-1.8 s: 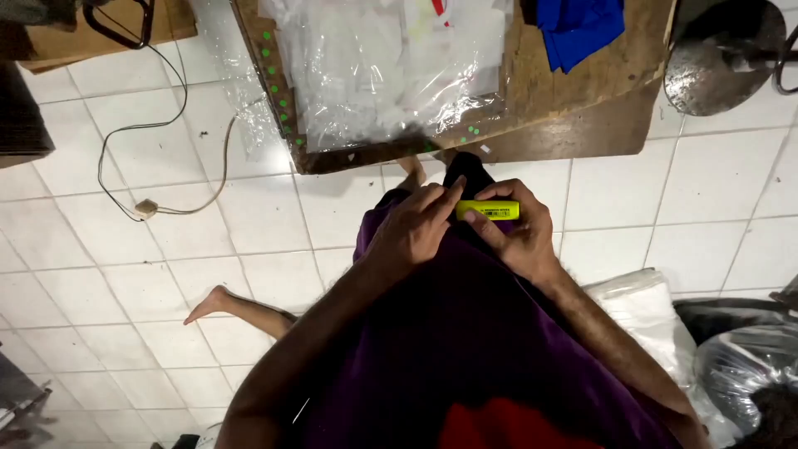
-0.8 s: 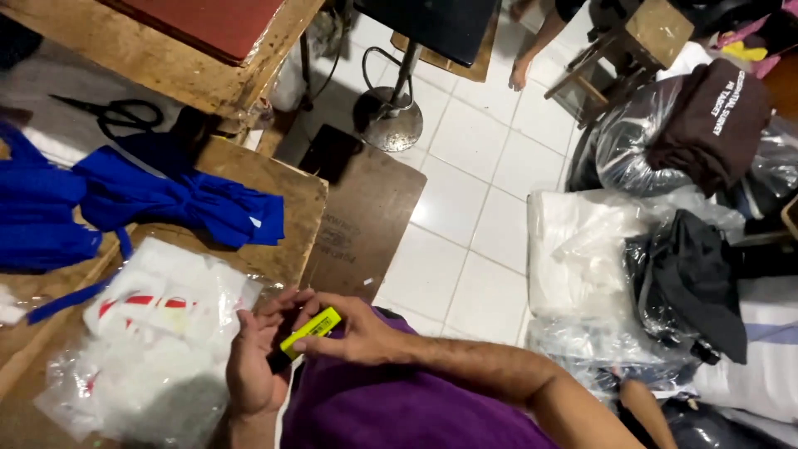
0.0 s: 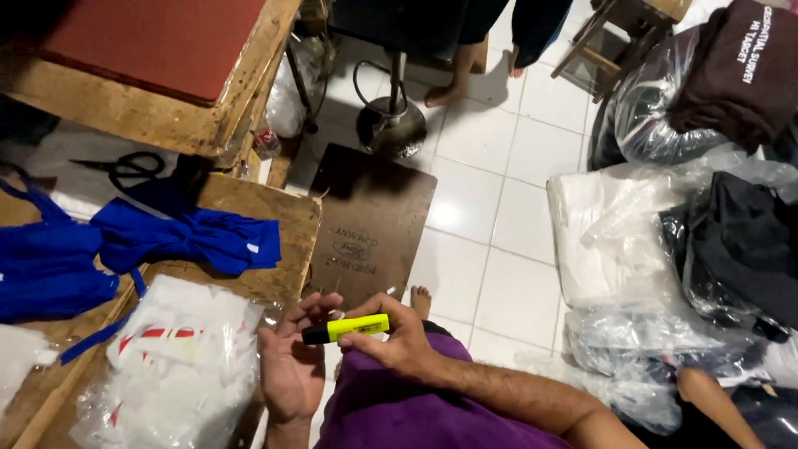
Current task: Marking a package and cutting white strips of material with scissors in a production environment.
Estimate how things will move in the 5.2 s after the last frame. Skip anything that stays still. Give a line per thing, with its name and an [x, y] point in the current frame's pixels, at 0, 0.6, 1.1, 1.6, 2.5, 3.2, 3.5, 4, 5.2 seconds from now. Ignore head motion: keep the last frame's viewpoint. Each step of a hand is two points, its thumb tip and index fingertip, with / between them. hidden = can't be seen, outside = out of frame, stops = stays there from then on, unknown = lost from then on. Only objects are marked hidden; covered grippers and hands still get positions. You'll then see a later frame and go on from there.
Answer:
yellow highlighter with black cap: [348, 328] [455, 199] [442, 106] [437, 52] [470, 31] [471, 35] [470, 29] [454, 36] [430, 91]
left hand: [261, 330]/[317, 298] [419, 173]/[438, 173] [431, 94]/[437, 100] [421, 62]/[413, 51] [448, 5]/[459, 31] [446, 13]/[457, 34] [448, 4]/[455, 29] [429, 20]/[439, 33] [397, 87]/[413, 83]
right hand: [343, 341]/[354, 320] [452, 203]/[448, 194] [439, 106]/[437, 97] [444, 39]/[431, 41] [476, 32]/[463, 34] [478, 36]/[466, 35] [479, 31]/[462, 30] [476, 44]/[459, 37] outside

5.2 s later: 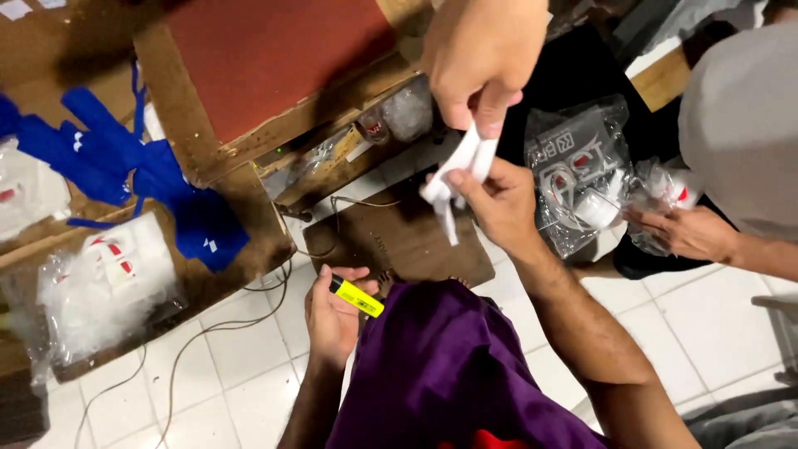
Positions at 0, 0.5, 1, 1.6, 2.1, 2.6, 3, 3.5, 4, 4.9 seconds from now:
yellow highlighter with black cap: [357, 297] [346, 280] [244, 280] [47, 238] [134, 396] outside outside outside outside outside
bunch of white strips: [459, 172] [400, 203] [296, 187] [134, 175] [132, 184] outside outside outside outside outside
left hand: [325, 270]/[351, 275] [374, 271]/[361, 238] [227, 254]/[243, 240] [51, 224]/[49, 230] [92, 267]/[100, 267] outside outside outside outside outside
right hand: [444, 175]/[448, 178] [385, 222]/[392, 233] [287, 190]/[290, 195] [129, 172]/[131, 176] [121, 168]/[124, 175] outside outside outside outside outside

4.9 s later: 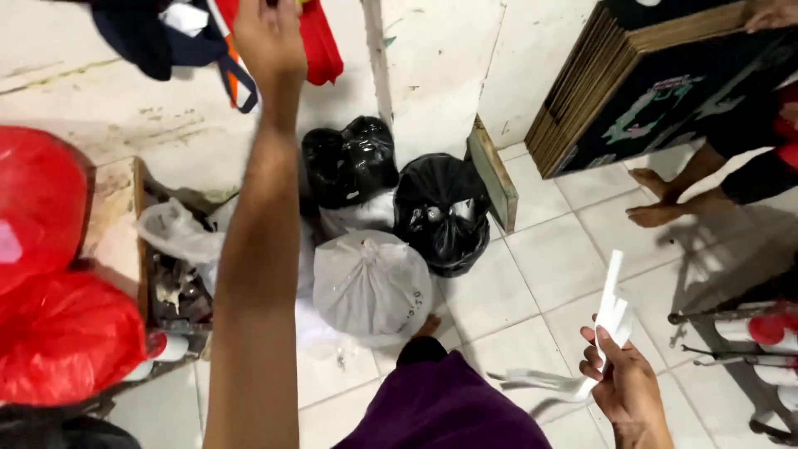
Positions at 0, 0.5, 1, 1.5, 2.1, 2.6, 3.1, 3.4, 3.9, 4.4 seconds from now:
bunch of white strips: [605, 337] [622, 283] outside outside hidden hidden hidden hidden hidden hidden
left hand: [283, 12]/[275, 16] outside outside outside unknown
right hand: [602, 339]/[596, 327] [619, 280]/[614, 279] outside outside unknown

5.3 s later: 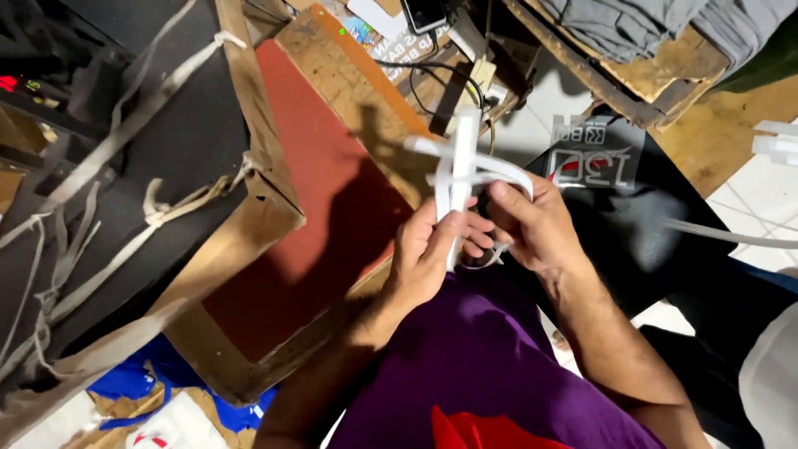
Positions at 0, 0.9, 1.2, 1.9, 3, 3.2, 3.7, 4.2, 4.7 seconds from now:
bunch of white strips: [464, 181] [468, 194] [480, 210] [496, 212] [377, 32] [392, 52] stops
bunch of white strips: [776, 150] [776, 150] [776, 150] [776, 150] [776, 150] [776, 150] [727, 197] [621, 187] [518, 245]
left hand: [458, 211]/[475, 200] [453, 216]/[473, 217] [444, 213]/[460, 206] [454, 219]/[455, 203] [418, 268]/[412, 232] [558, 251]/[544, 189] [706, 166]/[710, 161] [607, 189]/[618, 202] [478, 173]/[518, 170]
right hand: [499, 184]/[490, 186] [477, 199]/[475, 200] [495, 184]/[495, 185] [500, 185]/[490, 185] [364, 53]/[390, 14] [438, 70]/[452, 41] [534, 268]/[515, 258] [620, 206]/[643, 171] [590, 153]/[589, 152]

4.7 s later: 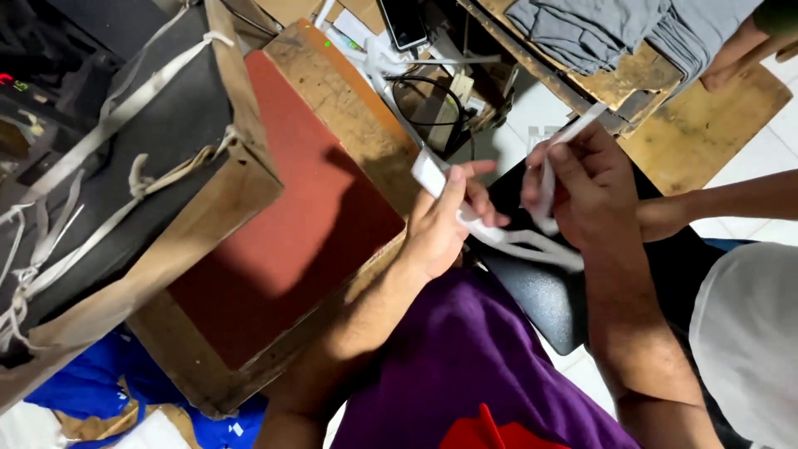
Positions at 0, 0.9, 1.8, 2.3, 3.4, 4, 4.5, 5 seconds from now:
bunch of white strips: [493, 227] [472, 195] [464, 195] [463, 189] [364, 63] [388, 69] stops
left hand: [456, 168]/[494, 167] [458, 186]/[474, 165] [452, 179]/[461, 175] [445, 170]/[463, 172] [366, 317]/[372, 300] [362, 336]/[371, 319] [365, 380]/[383, 365] [401, 422]/[419, 405]
right hand: [557, 146]/[556, 146] [470, 211]/[484, 206] [488, 202]/[482, 209] [476, 202]/[479, 207] [350, 3]/[357, 7] [360, 8]/[361, 10] [479, 258]/[468, 251] [497, 323]/[489, 321]

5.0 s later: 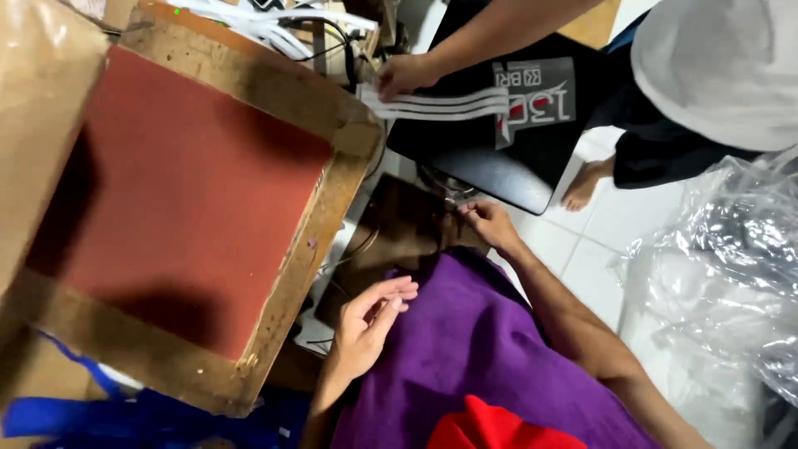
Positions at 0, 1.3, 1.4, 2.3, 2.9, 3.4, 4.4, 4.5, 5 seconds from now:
left hand: [398, 302]/[409, 283] [341, 357]/[349, 333] [342, 358]/[349, 334] [171, 393]/[180, 387] [408, 346]/[424, 333] [402, 301]/[420, 308] [469, 273]/[479, 270] stops
right hand: [467, 212]/[461, 215] [441, 178]/[459, 147] [443, 180]/[460, 149] [454, 182]/[463, 153] [457, 208]/[461, 173] [453, 214]/[462, 171] [464, 202]/[464, 169] [465, 201]/[463, 169] [461, 156]/[467, 122]

